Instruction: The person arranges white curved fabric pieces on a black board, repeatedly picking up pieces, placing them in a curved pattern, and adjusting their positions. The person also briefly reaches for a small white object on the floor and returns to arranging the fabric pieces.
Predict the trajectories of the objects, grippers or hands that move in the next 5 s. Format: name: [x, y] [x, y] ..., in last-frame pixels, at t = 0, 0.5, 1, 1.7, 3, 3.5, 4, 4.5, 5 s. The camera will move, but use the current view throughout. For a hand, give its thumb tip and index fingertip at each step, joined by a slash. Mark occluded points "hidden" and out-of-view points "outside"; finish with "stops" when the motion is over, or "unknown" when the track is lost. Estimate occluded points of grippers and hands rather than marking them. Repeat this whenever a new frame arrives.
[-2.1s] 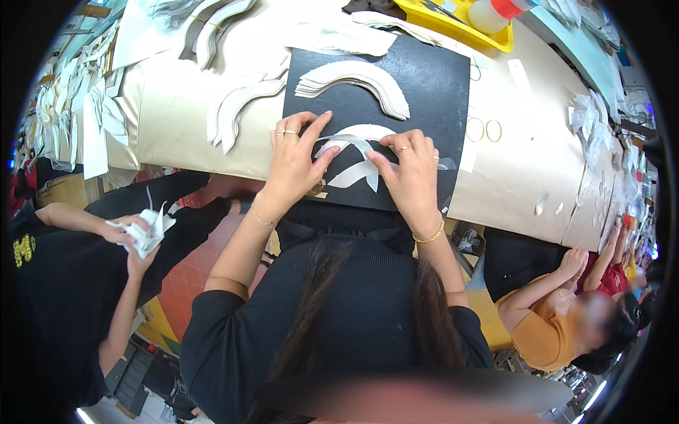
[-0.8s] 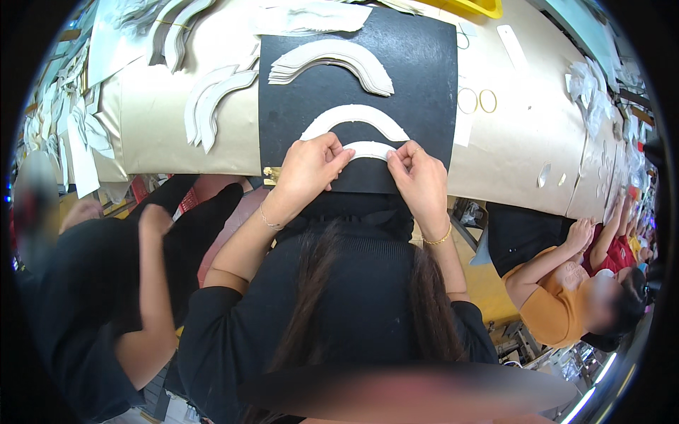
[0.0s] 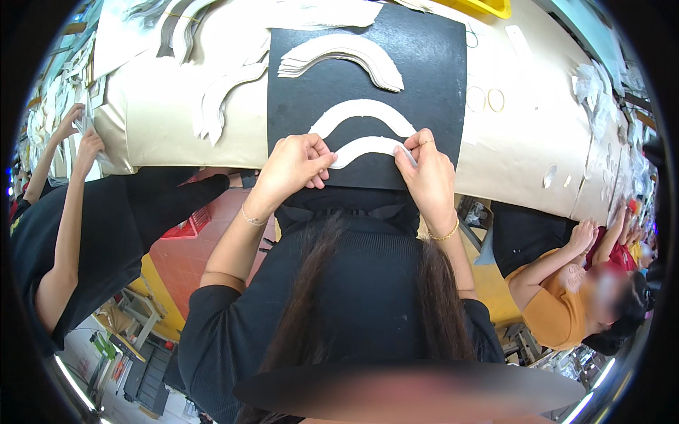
thin white curved strip: [369, 144] [374, 142] [377, 143] [375, 148] [369, 117] [249, 91] hidden hidden hidden
white curved fabric piece: [369, 145] [377, 144] [385, 144] [372, 149] [358, 125] [225, 101] hidden hidden hidden
white curved fabric piece: [363, 108] [363, 108] [363, 108] [363, 108] [374, 116] [253, 90] hidden hidden hidden
left hand: [334, 157]/[326, 163] [377, 189]/[391, 160] [388, 202]/[407, 162] [341, 204]/[355, 164] [364, 128]/[356, 112] [259, 115]/[234, 99] outside [370, 231]/[422, 184] [314, 6]/[313, 2]
right hand: [399, 148]/[412, 146] [399, 150]/[415, 147] [418, 169]/[425, 178] [415, 167]/[437, 170] [426, 140]/[433, 135] [426, 137]/[432, 133] [412, 135]/[418, 130] [410, 132]/[414, 130] [408, 131]/[412, 129]

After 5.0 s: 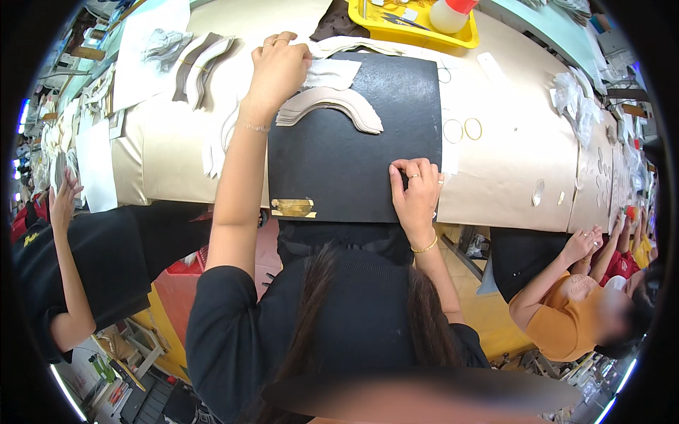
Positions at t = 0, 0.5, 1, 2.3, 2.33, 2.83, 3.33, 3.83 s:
white backing paper sheet: [324, 73] [141, 105] hidden hidden hidden hidden hidden hidden
small bunch of thin white curved strips: hidden hidden hidden hidden hidden [360, 64] [493, 131] [420, 127]
loose pile of white curved strips: [355, 43] [355, 43] [355, 43] [370, 42] [372, 39] [356, 46] [368, 38] [353, 47]
left hand: [304, 59]/[304, 56] [118, 113]/[120, 110] [220, 109]/[206, 98] [352, 47]/[343, 46] [353, 48]/[345, 46] [360, 74]/[350, 63] [353, 49]/[352, 37] [330, 86]/[328, 74]
right hand: [393, 168]/[396, 166] [397, 167]/[400, 164] [396, 169]/[399, 166] [400, 163]/[402, 160] [405, 153]/[408, 150] [383, 57]/[379, 52] [484, 100]/[483, 94] [417, 114]/[416, 115]

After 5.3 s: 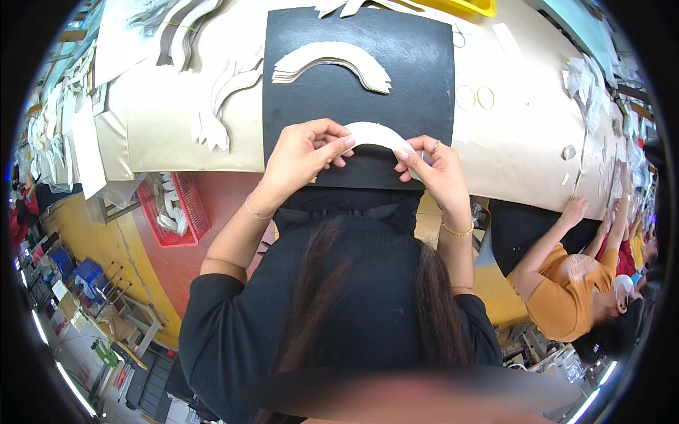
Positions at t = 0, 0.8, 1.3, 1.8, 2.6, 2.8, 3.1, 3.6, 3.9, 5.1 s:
small bunch of thin white curved strips: [369, 132] [370, 131] [369, 130] [367, 131] [367, 131] [366, 130] [369, 129] [470, 132] [465, 126] [430, 98]
large white paper sheet: [88, 151] [88, 151] [88, 151] [88, 151] [88, 151] [88, 151] [88, 151] [88, 151] [88, 151] [158, 153]
left hand: [352, 140]/[350, 139] [350, 133]/[339, 138] [348, 134]/[336, 142] [335, 138]/[324, 145] [328, 142]/[304, 131] [333, 144]/[317, 116] [343, 146]/[343, 131] [353, 143]/[348, 121] [356, 142]/[351, 129] [218, 167]/[199, 135]
right hand: [397, 148]/[396, 148] [396, 137]/[400, 147] [393, 136]/[401, 146] [404, 151]/[410, 162] [407, 160]/[423, 160] [417, 153]/[430, 149] [380, 147]/[383, 118] [466, 132]/[462, 125] [467, 131]/[466, 125] [434, 104]/[431, 102]

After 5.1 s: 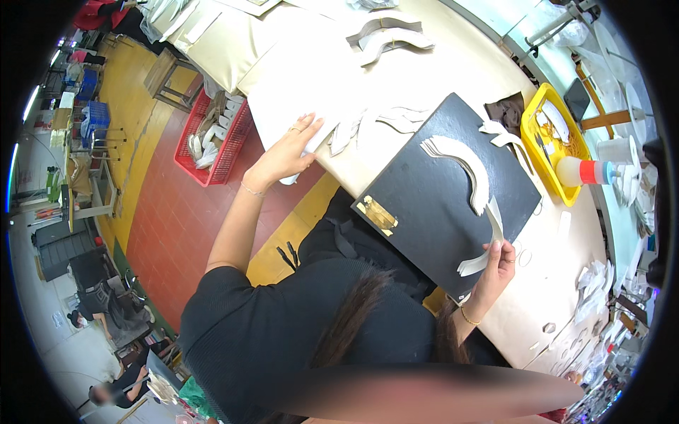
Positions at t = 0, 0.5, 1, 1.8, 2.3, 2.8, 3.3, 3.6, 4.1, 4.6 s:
small bunch of thin white curved strips: [496, 235] [493, 221] [493, 202] [486, 209] [471, 190] [316, 140] [287, 105] [293, 98] hidden hidden
large white paper sheet: [292, 101] [199, 67] [227, 52] [262, 37] [284, 30] [305, 24] stops
left hand: [311, 155]/[321, 118] [160, 88]/[160, 71] [170, 86]/[151, 83] [249, 42]/[222, 58] [225, 49]/[192, 57] [264, 159]/[248, 156] [338, 182]/[332, 177] [334, 176]/[330, 173] stops
right hand: [497, 241]/[495, 238] [494, 226]/[492, 224] [494, 213]/[493, 211] [486, 216]/[485, 216] [471, 195]/[472, 196] [321, 140]/[323, 136] [288, 113]/[286, 107] [289, 110]/[289, 107] [295, 100]/[291, 96] [288, 96]/[281, 90]

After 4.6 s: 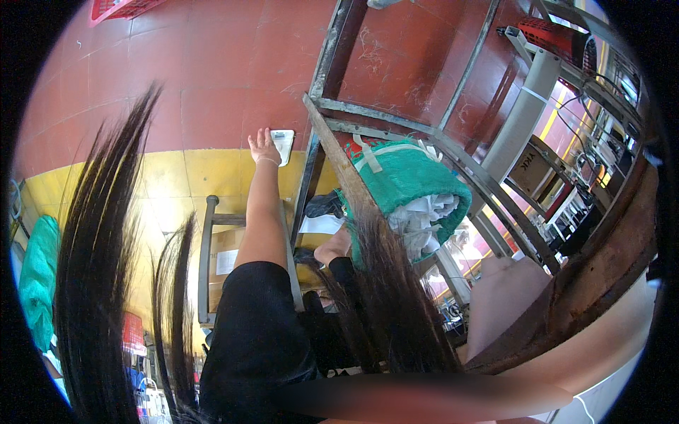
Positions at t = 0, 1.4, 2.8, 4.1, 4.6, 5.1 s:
small bunch of thin white curved strips: hidden [387, 349] [356, 401] [357, 397] [363, 388] [363, 388]
small white remote-like device: [281, 145] [263, 98] hidden hidden hidden hidden
white curved fabric piece: hidden hidden [395, 377] [365, 414] stops
thin white curved strip: hidden hidden hidden [357, 404] [351, 406] [353, 389]
left hand: [272, 151]/[270, 137] [249, 122]/[250, 113] [394, 375]/[405, 371] [356, 407]/[361, 399] [356, 412]/[355, 406] [356, 393]/[356, 391]
right hand: [426, 383]/[435, 393] [377, 370]/[392, 377] [365, 404]/[361, 398] [365, 401]/[361, 395] [348, 405]/[349, 398] [350, 390]/[344, 386]

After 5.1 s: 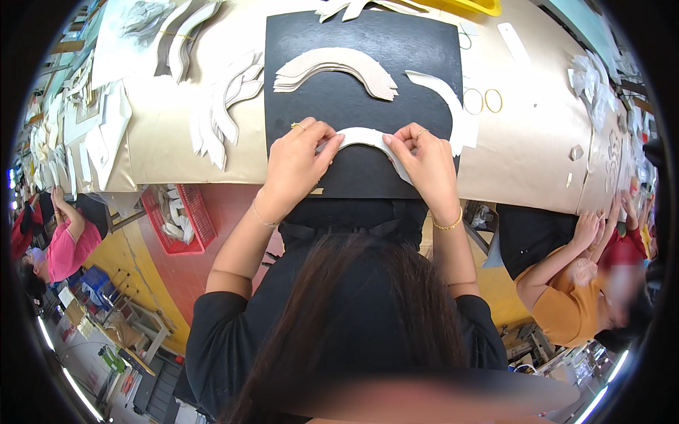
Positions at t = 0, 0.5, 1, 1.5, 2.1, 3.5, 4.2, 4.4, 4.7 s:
small bunch of thin white curved strips: [450, 98] [450, 98] [450, 98] [450, 98] [450, 98] [441, 90] [454, 110] [452, 111] [466, 107]
white curved fabric piece: [361, 138] [361, 138] [361, 138] [347, 138] [361, 136] [286, 131] hidden hidden hidden
thin white curved strip: [362, 136] [358, 136] [357, 136] [352, 137] [360, 135] [308, 123] hidden hidden hidden
white curved fabric piece: hidden hidden hidden hidden hidden hidden [329, 55] [342, 88] [374, 142]
left hand: [341, 138]/[331, 140] [336, 139]/[325, 144] [338, 140]/[325, 141] [322, 149]/[308, 147] [377, 183]/[387, 151] [305, 137]/[301, 123] [318, 64]/[312, 50] [332, 104]/[328, 88] [352, 147]/[354, 126]
right hand: [386, 137]/[396, 142] [381, 135]/[394, 143] [381, 135]/[395, 142] [381, 134]/[396, 142] [406, 169]/[415, 160] [448, 97]/[451, 86] [461, 105]/[462, 108] [454, 108]/[455, 113] [470, 102]/[468, 105]

